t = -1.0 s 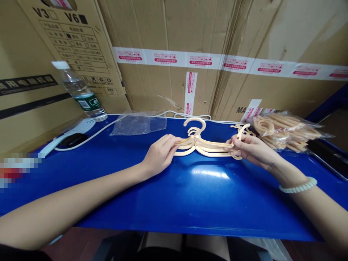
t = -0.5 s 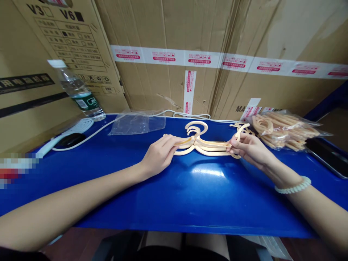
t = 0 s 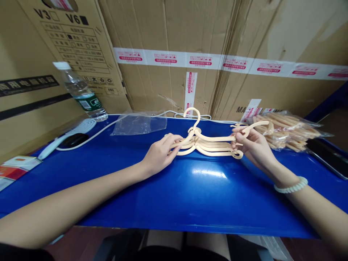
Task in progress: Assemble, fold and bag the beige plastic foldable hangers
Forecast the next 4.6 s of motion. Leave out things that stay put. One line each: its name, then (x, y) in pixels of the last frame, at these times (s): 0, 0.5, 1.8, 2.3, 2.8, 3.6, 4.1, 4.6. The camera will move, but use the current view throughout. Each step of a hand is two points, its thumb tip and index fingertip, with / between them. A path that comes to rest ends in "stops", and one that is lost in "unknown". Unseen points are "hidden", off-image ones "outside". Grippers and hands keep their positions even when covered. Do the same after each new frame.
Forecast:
beige plastic foldable hanger: (196, 133) (196, 149) (197, 146) (197, 146) (197, 146) (201, 144) (206, 141) (205, 139)
beige plastic foldable hanger: (195, 147) (195, 147) (195, 147) (195, 147) (195, 147) (202, 140) (207, 137) (203, 133)
beige plastic foldable hanger: (195, 143) (195, 143) (195, 143) (195, 143) (195, 143) (201, 136) (206, 133) (203, 129)
beige plastic foldable hanger: (195, 139) (195, 139) (195, 139) (195, 139) (195, 139) (201, 133) (206, 130) (204, 126)
left hand: (179, 146)/(184, 140) (175, 151)/(174, 153) (180, 154)/(183, 154) (181, 153)/(183, 154) (181, 153)/(183, 154) (184, 147)/(184, 135) (193, 156)/(194, 141) (198, 175)/(202, 163)
right hand: (236, 134)/(235, 132) (250, 149)/(247, 147) (250, 134)/(237, 129) (236, 129)/(228, 123) unknown

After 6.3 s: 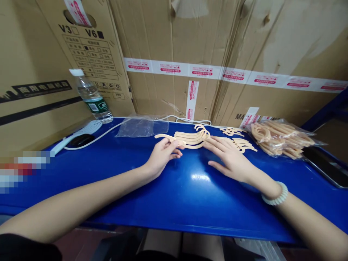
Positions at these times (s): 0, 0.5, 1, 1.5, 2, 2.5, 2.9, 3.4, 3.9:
beige plastic foldable hanger: (204, 144) (204, 142) (208, 142) (214, 141) (215, 144) (214, 145) (211, 143) (216, 136) (204, 156)
small beige hanger end piece: (170, 138) (161, 132) (164, 130) (172, 134) (170, 134) (170, 135) (164, 135) (165, 141) (159, 157)
left hand: (181, 141)/(179, 144) (174, 134)/(171, 135) (176, 136)/(173, 136) (181, 140)/(177, 141) (180, 138)/(175, 140) (180, 140)/(174, 142) (178, 141)/(172, 142) (195, 176)/(200, 167) (199, 199)/(206, 175)
right hand: (208, 162)/(201, 148) (209, 156)/(206, 141) (216, 149)/(218, 149) (220, 146)/(222, 145) (218, 148)/(219, 148) (219, 150)/(218, 151) (216, 153)/(219, 154) (219, 146)/(221, 144) (215, 162)/(214, 165)

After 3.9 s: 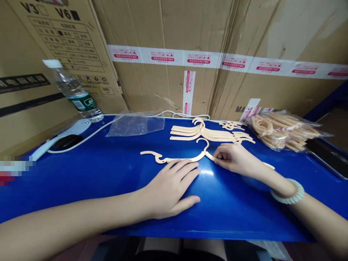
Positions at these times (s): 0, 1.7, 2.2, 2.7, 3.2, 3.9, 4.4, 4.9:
beige plastic foldable hanger: (204, 153) (202, 145) stops
small beige hanger end piece: (156, 156) (155, 150) (155, 150) (155, 150) (156, 148) stops
right hand: (216, 159)/(215, 162) (238, 127)/(236, 131) (249, 126)/(247, 128) (240, 145)/(237, 145) (242, 153)/(246, 155) (243, 148)/(245, 150) (239, 133)/(233, 129) (227, 132)/(226, 129)

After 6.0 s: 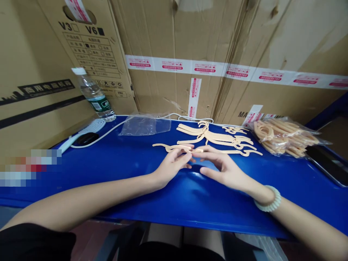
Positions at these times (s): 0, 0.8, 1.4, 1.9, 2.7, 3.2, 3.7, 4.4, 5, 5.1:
beige plastic foldable hanger: (205, 136) (205, 136) (217, 131) (219, 134) (220, 122) (206, 154) (208, 151) stops
small beige hanger end piece: (182, 147) (161, 133) (164, 131) (165, 132) (166, 121) (158, 150) (162, 149) stops
left hand: (194, 154)/(194, 151) (181, 136)/(177, 136) (178, 132)/(171, 135) (177, 135)/(171, 137) (185, 154)/(188, 148) (194, 187)/(198, 171) (194, 184)/(197, 167) (191, 179)/(191, 156) stops
right hand: (200, 171)/(191, 157) (220, 142)/(222, 144) (228, 142)/(230, 138) (230, 143)/(229, 139) (230, 142)/(233, 140) (224, 160)/(226, 162) (228, 157)/(229, 157) (241, 156)/(239, 155) stops

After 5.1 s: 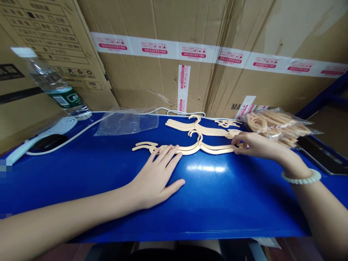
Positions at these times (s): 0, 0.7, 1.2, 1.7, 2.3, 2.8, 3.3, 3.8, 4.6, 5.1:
small beige hanger end piece: hidden hidden hidden hidden hidden hidden hidden (231, 124) (160, 142) (147, 128)
left hand: (183, 180)/(184, 154) (184, 194)/(196, 177) (184, 194)/(195, 177) (184, 194)/(195, 177) (178, 175)/(190, 175) (181, 180)/(191, 182) (181, 182)/(190, 183) (181, 182)/(191, 183) (177, 146)/(174, 152) (166, 132)/(160, 134)
right hand: (233, 149)/(233, 148) (219, 173)/(221, 173) (220, 173)/(221, 174) (219, 172)/(221, 174) (219, 173)/(222, 174) (223, 140)/(221, 140) (230, 130)/(222, 129) (232, 130)/(222, 124) (205, 151)/(197, 148) (215, 135)/(214, 134)

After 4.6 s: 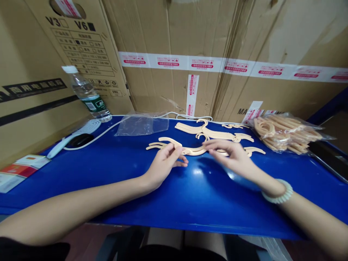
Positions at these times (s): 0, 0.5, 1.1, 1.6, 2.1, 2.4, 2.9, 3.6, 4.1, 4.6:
beige plastic foldable hanger: (204, 131) (205, 131) (213, 122) (219, 131) (212, 132) (214, 133) (210, 136) (209, 133) (208, 154) (208, 153)
small beige hanger end piece: (172, 142) (161, 130) (157, 126) (167, 131) (164, 133) (166, 133) (161, 132) (156, 152) (158, 152) (161, 149)
left hand: (187, 146)/(184, 152) (177, 134)/(172, 135) (175, 131)/(171, 130) (176, 137)/(174, 137) (175, 139)/(171, 140) (174, 140)/(170, 139) (174, 140)/(167, 140) (196, 199)/(209, 195) (195, 193)/(201, 173) (195, 192)/(200, 171)
right hand: (212, 152)/(205, 149) (222, 138)/(221, 138) (230, 135)/(232, 134) (233, 142)/(234, 139) (231, 144)/(232, 142) (232, 143)/(233, 141) (228, 146)/(231, 145) (234, 152)/(237, 150) (235, 164)/(235, 165) (236, 156)/(235, 158)

